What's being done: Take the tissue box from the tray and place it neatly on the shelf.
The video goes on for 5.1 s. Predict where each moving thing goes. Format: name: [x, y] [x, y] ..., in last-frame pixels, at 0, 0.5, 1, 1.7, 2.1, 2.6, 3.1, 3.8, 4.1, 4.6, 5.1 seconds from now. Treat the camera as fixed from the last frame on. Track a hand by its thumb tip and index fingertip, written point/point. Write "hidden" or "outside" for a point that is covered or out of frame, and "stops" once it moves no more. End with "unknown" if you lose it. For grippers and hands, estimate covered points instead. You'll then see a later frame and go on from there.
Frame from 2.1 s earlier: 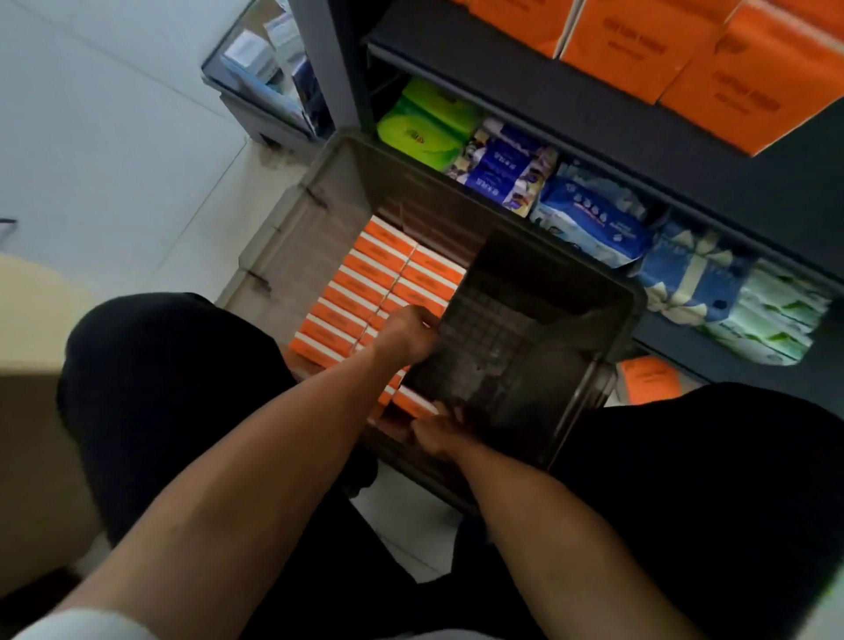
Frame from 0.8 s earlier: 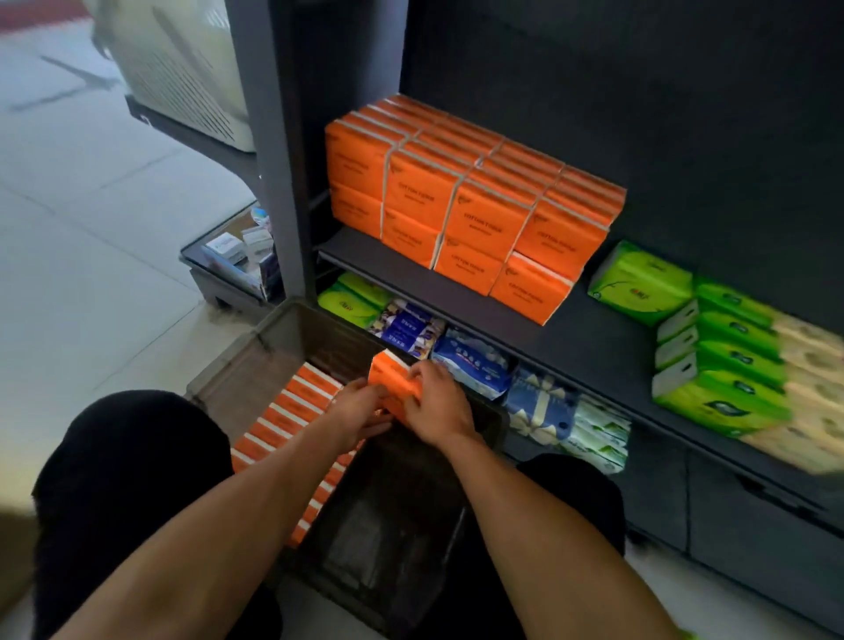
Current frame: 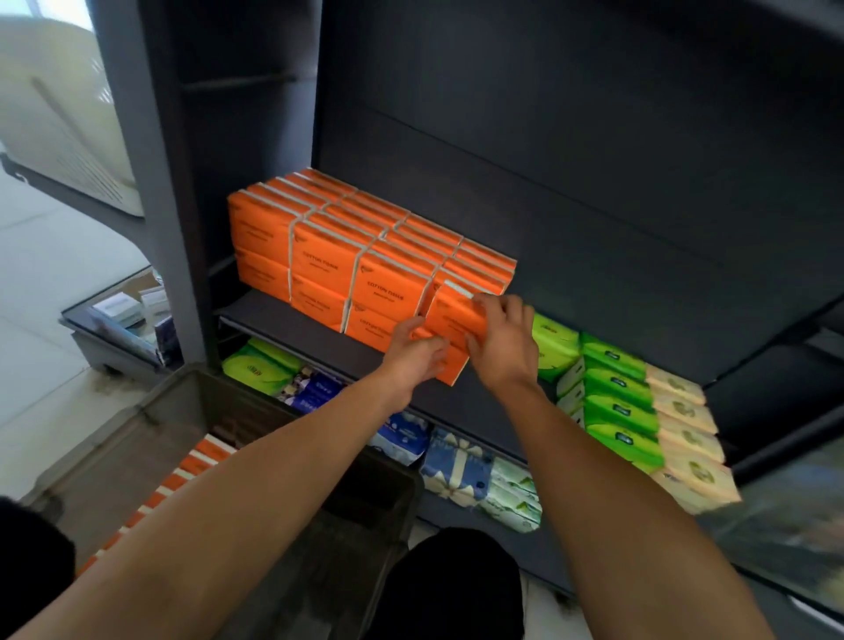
orange tissue pack: [266, 477] [266, 477] [266, 477] [266, 477] [266, 477] [274, 476] [278, 471] [293, 425] [295, 379] [307, 197] [326, 138]
left hand: [445, 341]/[426, 321] [413, 331]/[397, 297] [393, 334]/[397, 327] [237, 494]/[245, 499] [252, 478]/[241, 457] [254, 477]/[246, 462] [262, 474]/[253, 458] [265, 402]/[272, 395] [266, 350]/[271, 346] [280, 188]/[280, 172] [310, 126]/[299, 107]
right hand: [471, 337]/[476, 300] [459, 330]/[469, 296] [449, 332]/[453, 293] [285, 510]/[290, 498] [278, 529]/[287, 512] [268, 496]/[282, 483] [281, 495]/[307, 483] [305, 437]/[326, 403] [312, 384]/[325, 358] [316, 202]/[333, 171] [346, 155]/[349, 128]

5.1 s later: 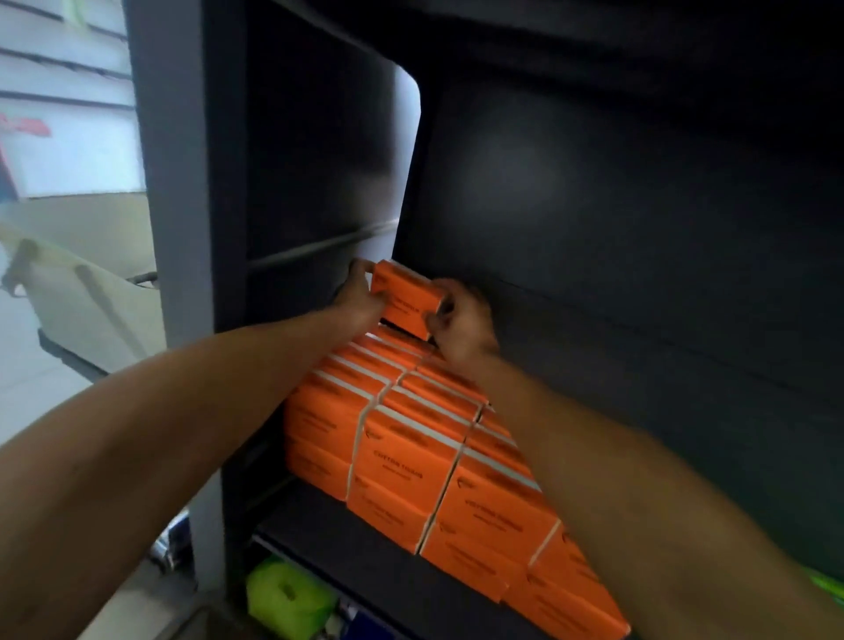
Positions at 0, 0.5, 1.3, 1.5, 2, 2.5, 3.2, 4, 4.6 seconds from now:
left hand: [389, 287]/[377, 266] [391, 298]/[376, 283] [376, 419]/[386, 417] [349, 573]/[355, 580] outside outside outside outside outside/[364, 618]
right hand: [430, 317]/[434, 286] [433, 327]/[434, 299] [413, 450]/[424, 460] [385, 628]/outside outside outside outside outside outside

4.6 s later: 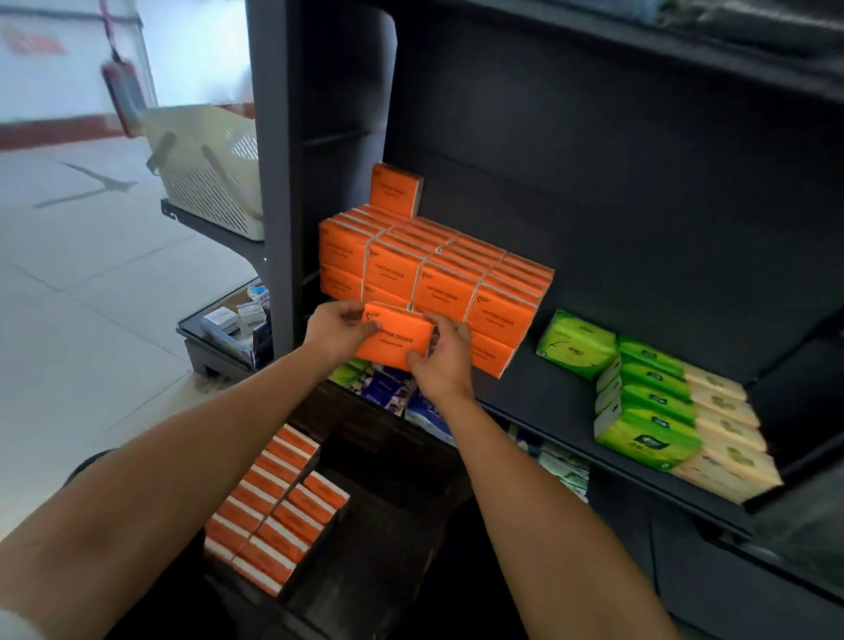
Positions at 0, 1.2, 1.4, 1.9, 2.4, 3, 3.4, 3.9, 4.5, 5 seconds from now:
orange tissue pack: [394, 335] [447, 202] [440, 211] stops
orange tissue pack: [326, 491] [326, 491] [326, 491] [326, 491] [326, 491] [326, 491] [326, 491] [320, 474] [311, 476] [319, 471]
left hand: [379, 323]/[370, 311] [415, 187]/[418, 175] [395, 192]/[378, 151] [388, 189]/[370, 163] [384, 288]/[385, 289] [332, 493]/[331, 494] [325, 505]/[320, 488] [314, 505]/[312, 492] [312, 508]/[311, 495] [315, 498]/[317, 498]
right hand: [410, 353]/[422, 316] [464, 204]/[462, 189] [458, 206]/[458, 196] [451, 204]/[461, 179] [395, 300]/[393, 296] [351, 500]/[352, 498] [336, 516]/[331, 508] [323, 509]/[319, 500] [309, 516]/[315, 500] [325, 512]/[321, 501]

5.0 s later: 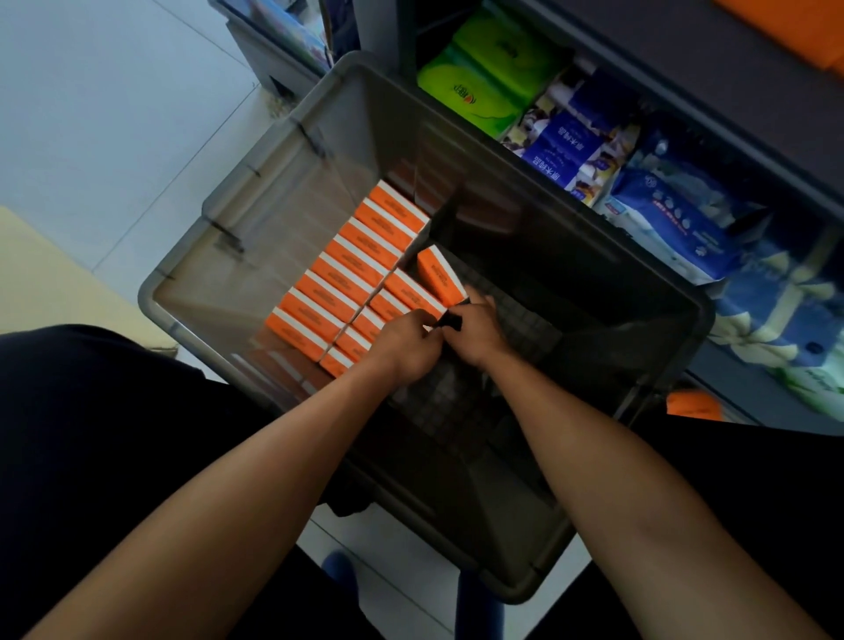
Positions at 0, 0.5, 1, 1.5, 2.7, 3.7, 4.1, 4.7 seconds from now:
orange tissue pack: [442, 276] [486, 298] [529, 269] outside outside outside stops
left hand: [438, 326]/[440, 320] [458, 303]/[459, 321] [497, 292]/[471, 243] [809, 45]/outside unknown
right hand: [449, 328]/[443, 309] [499, 305]/[507, 305] [571, 300]/[580, 250] outside unknown

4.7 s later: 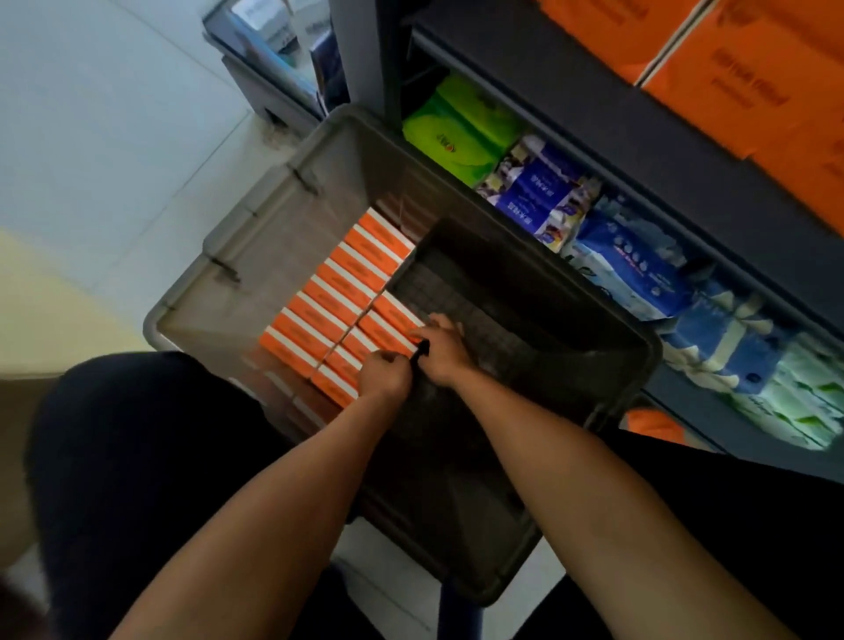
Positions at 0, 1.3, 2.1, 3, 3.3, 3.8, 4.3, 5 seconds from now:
orange tissue pack: [400, 318] [571, 290] hidden outside outside outside stops
left hand: [400, 359]/[409, 368] [542, 304]/[514, 265] outside outside unknown
right hand: [418, 357]/[410, 336] [594, 335]/[630, 341] unknown

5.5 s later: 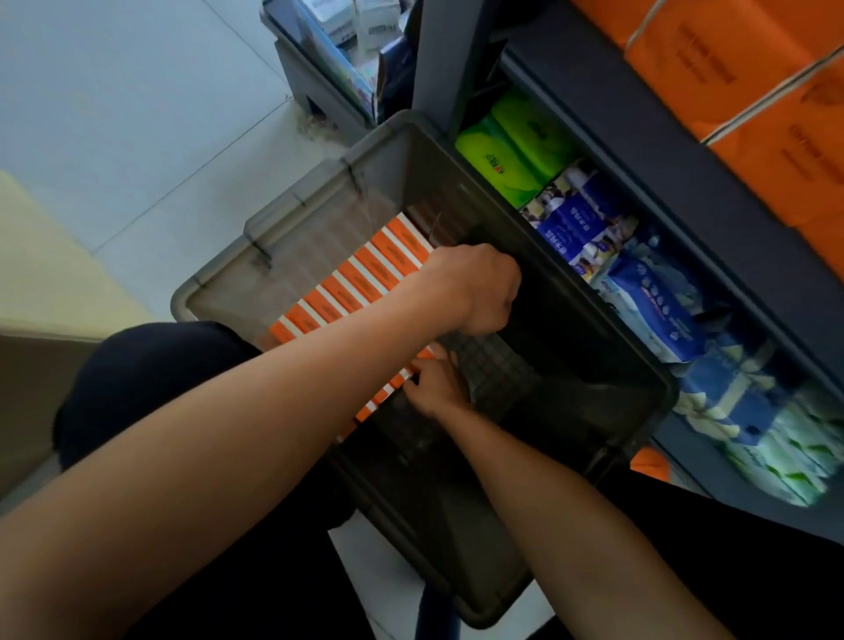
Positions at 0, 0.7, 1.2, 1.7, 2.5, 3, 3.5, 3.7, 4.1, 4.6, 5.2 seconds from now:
orange tissue pack: [422, 356] [525, 298] [645, 164] outside outside outside stops
orange tissue pack: [400, 377] [400, 377] [400, 377] [400, 377] [400, 377] [400, 377] [400, 377] [385, 362] [383, 356] [402, 353] [555, 217]
left hand: [499, 297]/[506, 297] [516, 222]/[502, 181] [586, 180]/[568, 140] outside outside [602, 27]/outside [466, 250]/[496, 227] [460, 258]/[488, 242] [472, 278]/[501, 258] [481, 275]/[510, 251] [560, 177]/[494, 123]
right hand: [406, 381]/[402, 373] [541, 342]/[535, 334] [683, 230]/[706, 216] unknown

